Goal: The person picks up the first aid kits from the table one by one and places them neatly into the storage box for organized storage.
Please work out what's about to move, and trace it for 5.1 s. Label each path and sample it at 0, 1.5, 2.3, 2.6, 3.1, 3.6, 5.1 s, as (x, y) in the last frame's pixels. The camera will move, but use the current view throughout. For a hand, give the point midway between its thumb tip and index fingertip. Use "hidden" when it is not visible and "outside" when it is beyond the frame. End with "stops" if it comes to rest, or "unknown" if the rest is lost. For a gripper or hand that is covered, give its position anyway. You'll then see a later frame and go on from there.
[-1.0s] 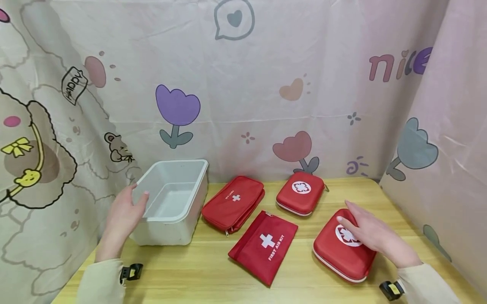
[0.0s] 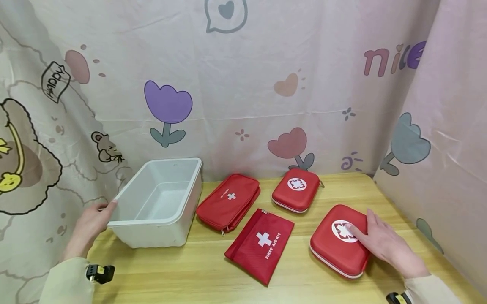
large red hard-shell first aid case: (342, 240) (344, 237) (342, 233) (342, 232) (344, 232) (343, 227) (330, 205)
right hand: (357, 220) (348, 222) (346, 219) (343, 225) (347, 222) (353, 216) (342, 197)

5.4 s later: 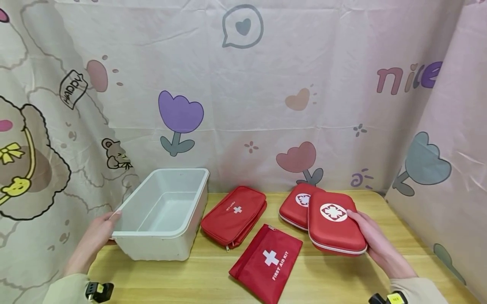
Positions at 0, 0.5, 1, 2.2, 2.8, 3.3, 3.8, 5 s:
large red hard-shell first aid case: (336, 221) (328, 218) (322, 216) (310, 214) (304, 212) (299, 210) (291, 208) (275, 202)
right hand: (349, 213) (342, 209) (336, 207) (322, 205) (316, 201) (311, 201) (305, 199) (290, 192)

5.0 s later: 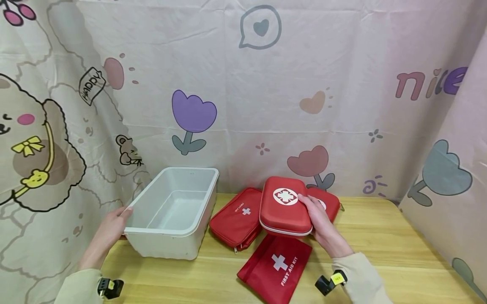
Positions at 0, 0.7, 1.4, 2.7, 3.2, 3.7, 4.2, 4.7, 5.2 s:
large red hard-shell first aid case: (285, 205) (277, 204) (267, 202) (251, 201) (246, 200) (242, 199) (237, 197) (234, 196) (228, 195)
right hand: (301, 196) (291, 195) (279, 192) (263, 191) (257, 189) (254, 188) (249, 187) (246, 187) (241, 184)

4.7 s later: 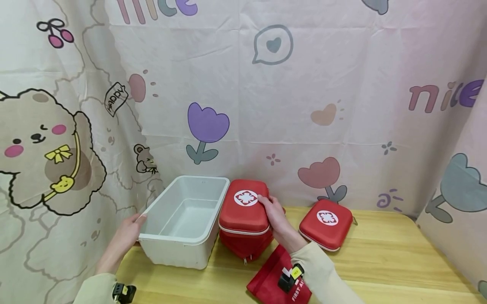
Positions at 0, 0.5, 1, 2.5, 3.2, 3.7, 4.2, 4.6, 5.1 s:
large red hard-shell first aid case: (245, 206) (239, 204) (234, 202) (216, 196) (210, 196) (206, 195) (201, 195) (195, 194) (190, 194)
right hand: (257, 197) (252, 194) (246, 193) (229, 186) (223, 186) (218, 186) (211, 185) (205, 183) (197, 183)

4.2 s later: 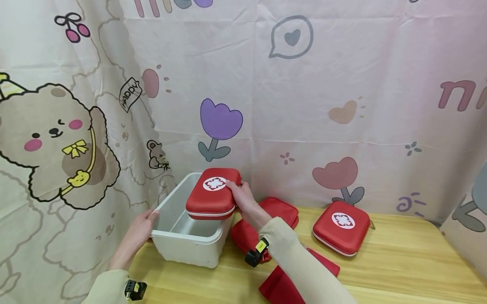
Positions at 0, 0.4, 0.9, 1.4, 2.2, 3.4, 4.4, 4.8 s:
large red hard-shell first aid case: (213, 193) (208, 192) (202, 192) (199, 196) (197, 201) (199, 215) (206, 220) (206, 220)
right hand: (223, 183) (217, 181) (209, 181) (202, 183) (197, 187) (190, 205) (200, 187) (216, 196)

